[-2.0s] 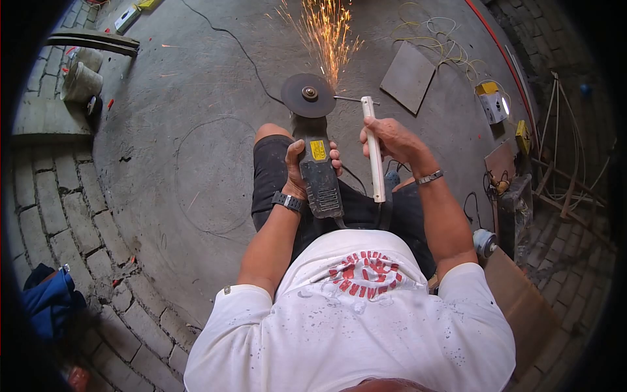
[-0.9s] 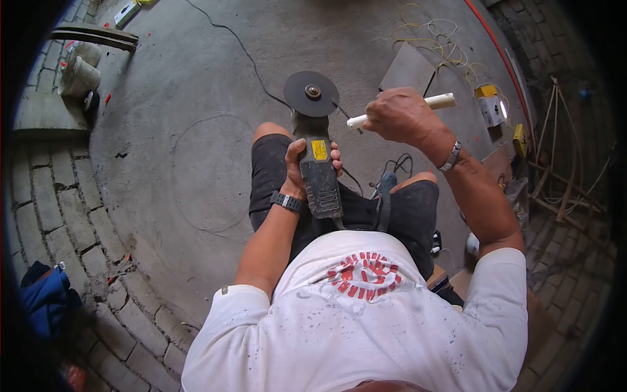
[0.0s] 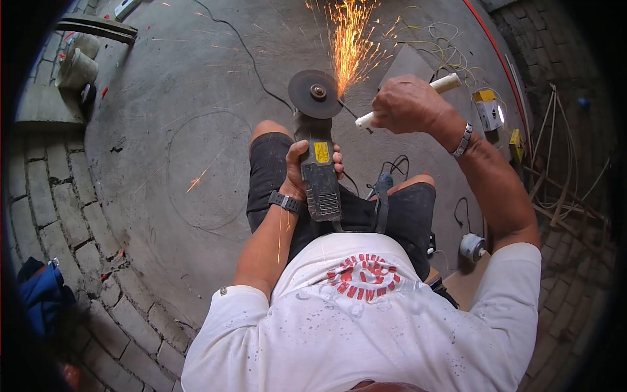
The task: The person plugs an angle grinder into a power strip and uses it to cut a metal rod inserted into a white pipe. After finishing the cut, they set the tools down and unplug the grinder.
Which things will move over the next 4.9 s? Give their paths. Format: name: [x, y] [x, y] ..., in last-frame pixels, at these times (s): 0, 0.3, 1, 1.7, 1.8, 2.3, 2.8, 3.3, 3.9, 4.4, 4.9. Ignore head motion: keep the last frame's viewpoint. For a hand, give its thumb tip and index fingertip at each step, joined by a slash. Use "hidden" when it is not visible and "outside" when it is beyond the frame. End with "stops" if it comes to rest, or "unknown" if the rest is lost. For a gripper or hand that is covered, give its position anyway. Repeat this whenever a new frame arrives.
white pipe with metal rod: [409, 101] [409, 96] [410, 92] [424, 94] [428, 105] [417, 155] [410, 164] [390, 157] [390, 149] stops
right hand: [379, 120]/[388, 114] [385, 119]/[393, 112] [390, 119]/[393, 109] [400, 115]/[405, 110] [403, 115]/[406, 108] [403, 130]/[407, 135] [400, 131]/[391, 140] [373, 122]/[362, 133] [372, 118]/[365, 127] stops

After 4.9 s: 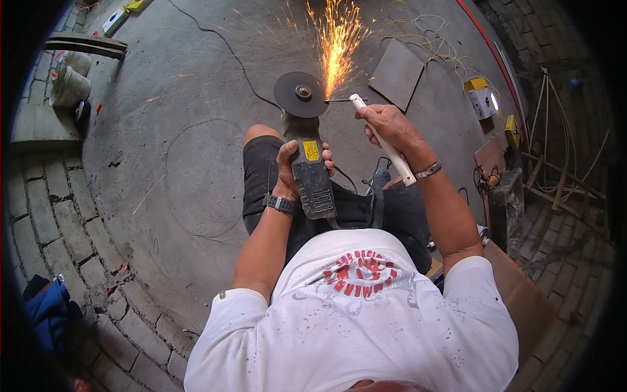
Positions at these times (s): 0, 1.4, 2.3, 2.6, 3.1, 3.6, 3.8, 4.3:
white pipe with metal rod: [383, 140] [374, 125] [350, 123] [349, 124] [351, 127] [353, 128] stops
right hand: [361, 110]/[357, 122] [362, 127]/[369, 118] [348, 125]/[352, 118] [346, 127]/[350, 119] [347, 132]/[351, 122] [346, 135]/[353, 125] [345, 135]/[352, 125] [348, 140]/[356, 131]

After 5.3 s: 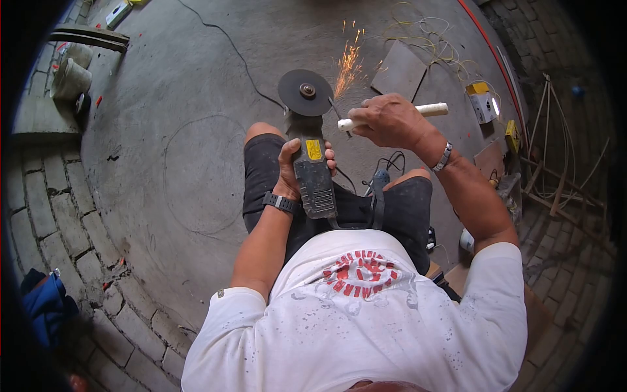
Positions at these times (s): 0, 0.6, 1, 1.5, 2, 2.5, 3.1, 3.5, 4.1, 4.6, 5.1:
white pipe with metal rod: [394, 116] [394, 112] [395, 111] [398, 108] [398, 110] [411, 141] [448, 189] [454, 204] [421, 167] [414, 127] [404, 119]
right hand: [359, 129]/[362, 123] [359, 126]/[365, 121] [362, 125]/[367, 120] [366, 128]/[367, 120] [367, 130]/[366, 123] [399, 153]/[399, 138] [432, 197]/[438, 172] [439, 205]/[452, 189] [411, 165]/[407, 153] [381, 136]/[381, 131] [372, 130]/[374, 126]

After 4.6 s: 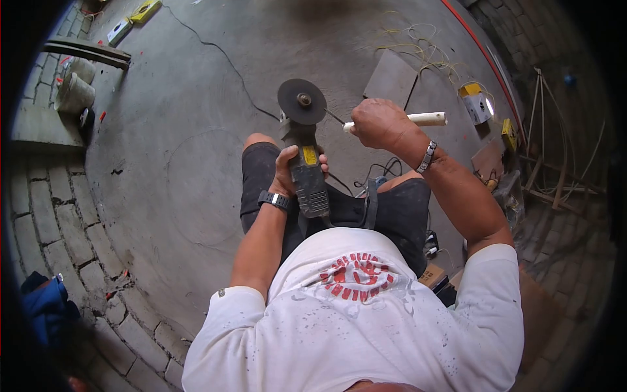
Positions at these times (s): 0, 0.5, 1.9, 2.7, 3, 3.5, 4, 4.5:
white pipe with metal rod: [397, 122] [386, 115] [401, 118] [351, 153] [347, 152] [356, 150] [361, 149] [366, 139]
right hand: [365, 132]/[366, 129] [357, 128]/[359, 125] [373, 130]/[378, 125] [342, 119]/[342, 130] [334, 118]/[337, 129] [340, 117]/[343, 127] [344, 118]/[347, 129] [358, 117]/[359, 122]

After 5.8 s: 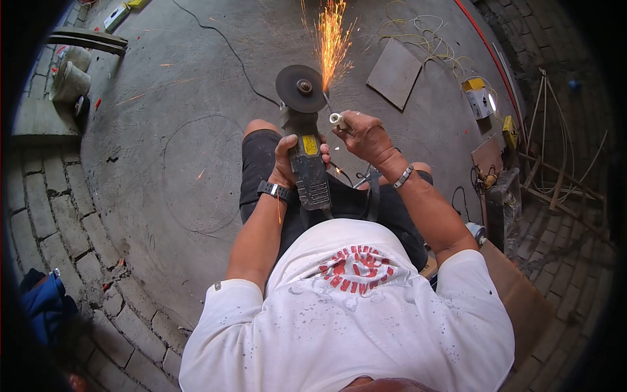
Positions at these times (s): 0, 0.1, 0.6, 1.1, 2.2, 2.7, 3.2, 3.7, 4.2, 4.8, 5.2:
white pipe with metal rod: [343, 125] [343, 125] [346, 129] [384, 137] [378, 140] [373, 130] [368, 119] [376, 115] [376, 118] [369, 120] [377, 148]
right hand: [337, 129]/[345, 125] [339, 130]/[347, 126] [341, 134]/[349, 128] [384, 93]/[369, 104] [364, 101]/[353, 115] unknown

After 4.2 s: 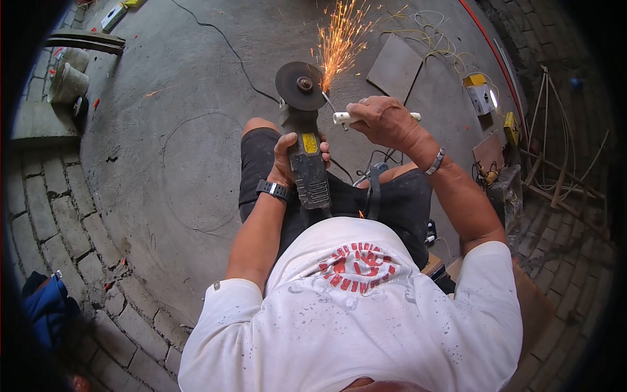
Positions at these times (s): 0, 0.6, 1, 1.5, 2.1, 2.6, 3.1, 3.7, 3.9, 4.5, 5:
white pipe with metal rod: [377, 117] [370, 118] [378, 147] [379, 146] [376, 141] [362, 145] [358, 148] [347, 137] [345, 136] [350, 124] [355, 120]
right hand: [354, 125]/[353, 112] [359, 123]/[361, 115] [377, 107]/[364, 118] [368, 105]/[355, 121] [364, 102]/[356, 115] [359, 103]/[349, 117] [357, 109]/[347, 121] [347, 116]/[348, 122] [344, 120]/[348, 122] [340, 126]/[349, 119] [353, 123]/[357, 115]

